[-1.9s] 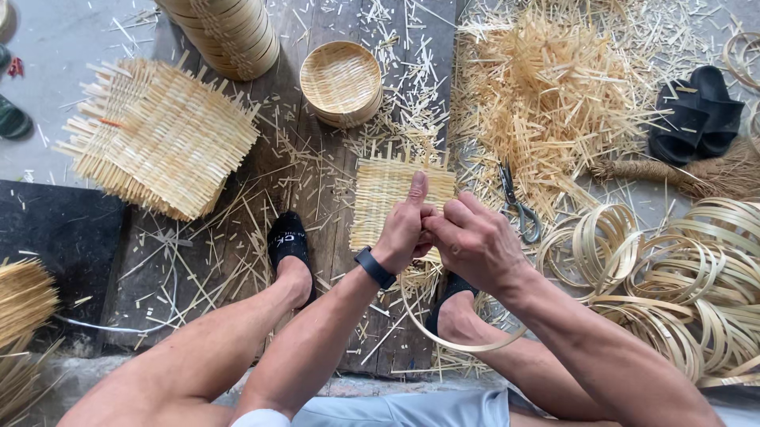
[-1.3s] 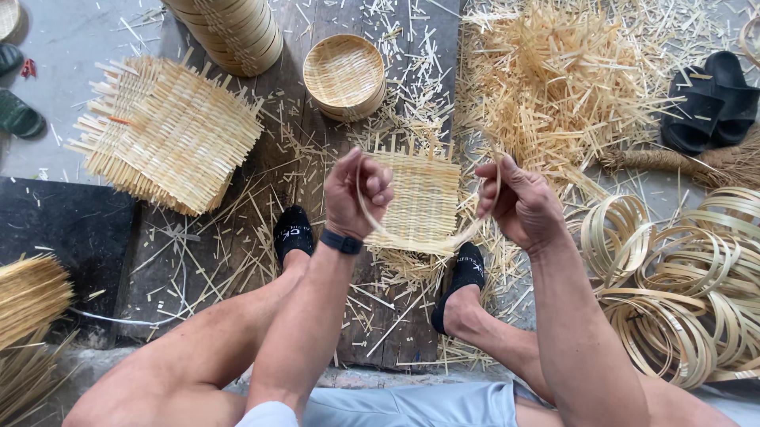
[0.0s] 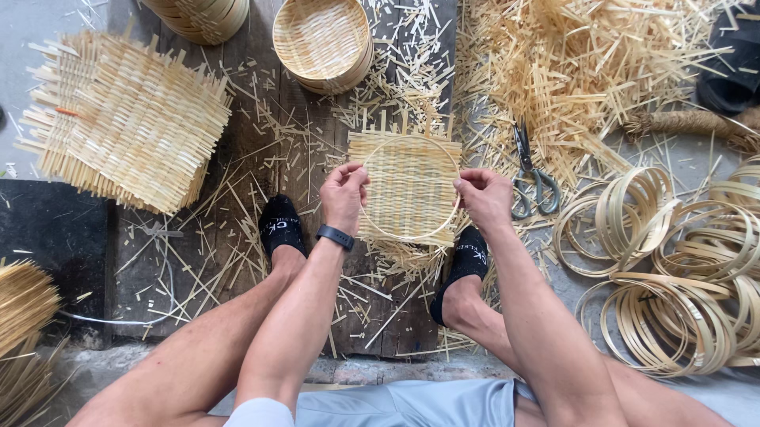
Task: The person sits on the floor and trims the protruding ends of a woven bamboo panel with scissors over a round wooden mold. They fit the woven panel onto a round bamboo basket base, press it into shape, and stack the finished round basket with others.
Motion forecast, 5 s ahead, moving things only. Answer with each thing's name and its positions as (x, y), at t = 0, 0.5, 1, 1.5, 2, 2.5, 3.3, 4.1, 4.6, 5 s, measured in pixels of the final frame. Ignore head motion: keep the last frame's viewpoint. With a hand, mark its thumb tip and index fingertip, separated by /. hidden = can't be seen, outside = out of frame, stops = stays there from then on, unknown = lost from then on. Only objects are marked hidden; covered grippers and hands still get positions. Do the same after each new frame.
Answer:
bamboo strip hoop: (411, 189) (401, 192) (397, 190) (397, 194) (399, 192) (408, 191) (402, 195) (403, 197) (409, 207) (399, 201)
woven bamboo panel: (405, 187) (405, 187) (405, 187) (405, 187) (405, 187) (411, 177) (404, 189) (413, 192) (412, 203) (401, 197)
grey-handled scissors: (530, 174) (530, 174) (530, 174) (530, 174) (530, 174) (530, 174) (530, 174) (524, 174) (527, 204) (445, 205)
left hand: (365, 164)/(363, 161) (360, 179)/(356, 172) (360, 180)/(354, 173) (362, 181)/(358, 176) (361, 182)/(355, 176) (406, 149)/(408, 147) (409, 166)/(395, 155) (413, 211)/(377, 173) (415, 239)/(434, 187) (412, 230)/(403, 180)
right hand: (455, 179)/(457, 175) (443, 189)/(447, 180) (440, 185)/(444, 177) (437, 188)/(440, 181) (438, 186)/(443, 178) (373, 241)/(377, 194) (448, 126)/(443, 141) (511, 210)/(536, 192) (503, 220)/(508, 226) (435, 223)/(446, 238)

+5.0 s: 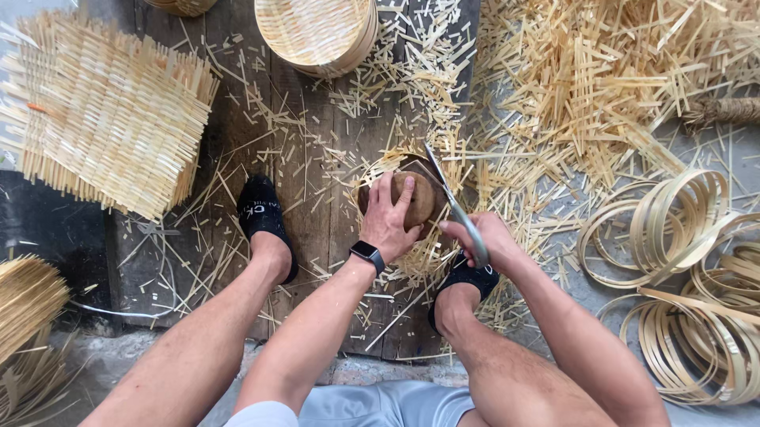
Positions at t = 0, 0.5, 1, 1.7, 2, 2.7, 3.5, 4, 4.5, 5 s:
bamboo strip hoop: (406, 199) (422, 202) (427, 201) (425, 202) (421, 201) (415, 206) (411, 203) (414, 205) (415, 208) (414, 212)
woven bamboo panel: (406, 202) (422, 203) (427, 202) (424, 202) (421, 201) (415, 206) (411, 203) (414, 205) hidden hidden
grey-handled scissors: (456, 209) (492, 221) (492, 191) (498, 205) (493, 198) (491, 190) (480, 190) (484, 189) (480, 187) (474, 190)
round wooden mold: (408, 199) (423, 201) (428, 200) (427, 204) (423, 203) (416, 207) (412, 203) (414, 205) (417, 208) (414, 212)
left hand: (419, 231)/(411, 177) (449, 220)/(410, 168) (440, 232)/(428, 168) (432, 237)/(446, 178) (444, 239)/(436, 174) (412, 245)/(453, 206) (399, 245)/(437, 196) (435, 233)/(410, 172) (427, 237)/(438, 182) (397, 242)/(446, 212)
right hand: (444, 227)/(456, 243) (484, 241)/(519, 235) (493, 214)/(524, 202) (504, 222)/(528, 216) (505, 212)/(521, 205) (509, 198)/(518, 194) (502, 196)/(515, 194) (498, 200)/(515, 192) (490, 207)/(513, 188) (489, 210)/(510, 194)

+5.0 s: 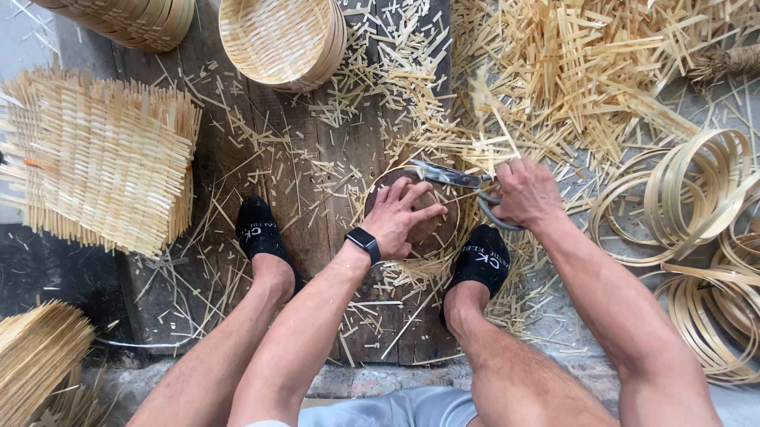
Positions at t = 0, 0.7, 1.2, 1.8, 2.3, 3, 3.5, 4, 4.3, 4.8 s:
bamboo strip hoop: (412, 212) (410, 216) (421, 218) (421, 219) (419, 201) (429, 191) (381, 181) (394, 123) (265, 5) (276, 17)
woven bamboo panel: hidden hidden hidden hidden hidden hidden (383, 181) (394, 123) (265, 5) (276, 17)
grey-handled scissors: (471, 181) (522, 156) (537, 153) stops
round wooden mold: (412, 212) (413, 216) (422, 219) (422, 219) (419, 201) (436, 197) (503, 211) (442, 215) (437, 211) (439, 208)
left hand: (399, 245)/(444, 208) (424, 206)/(388, 165) (414, 167)/(408, 166) (385, 206)/(376, 200) (398, 230)/(401, 230) (409, 206)/(402, 182) (356, 164)/(337, 152) (376, 186)/(388, 175) (285, 68)/(293, 58) (307, 89)/(287, 53)
right hand: (491, 199)/(511, 179) (520, 181)/(548, 173) (452, 200)/(456, 200) (472, 209)/(475, 202) (458, 220)/(457, 219) (428, 215)/(452, 185) (546, 225)/(519, 213) (462, 233)/(460, 215) (494, 209)/(467, 216) (476, 218)/(468, 224)

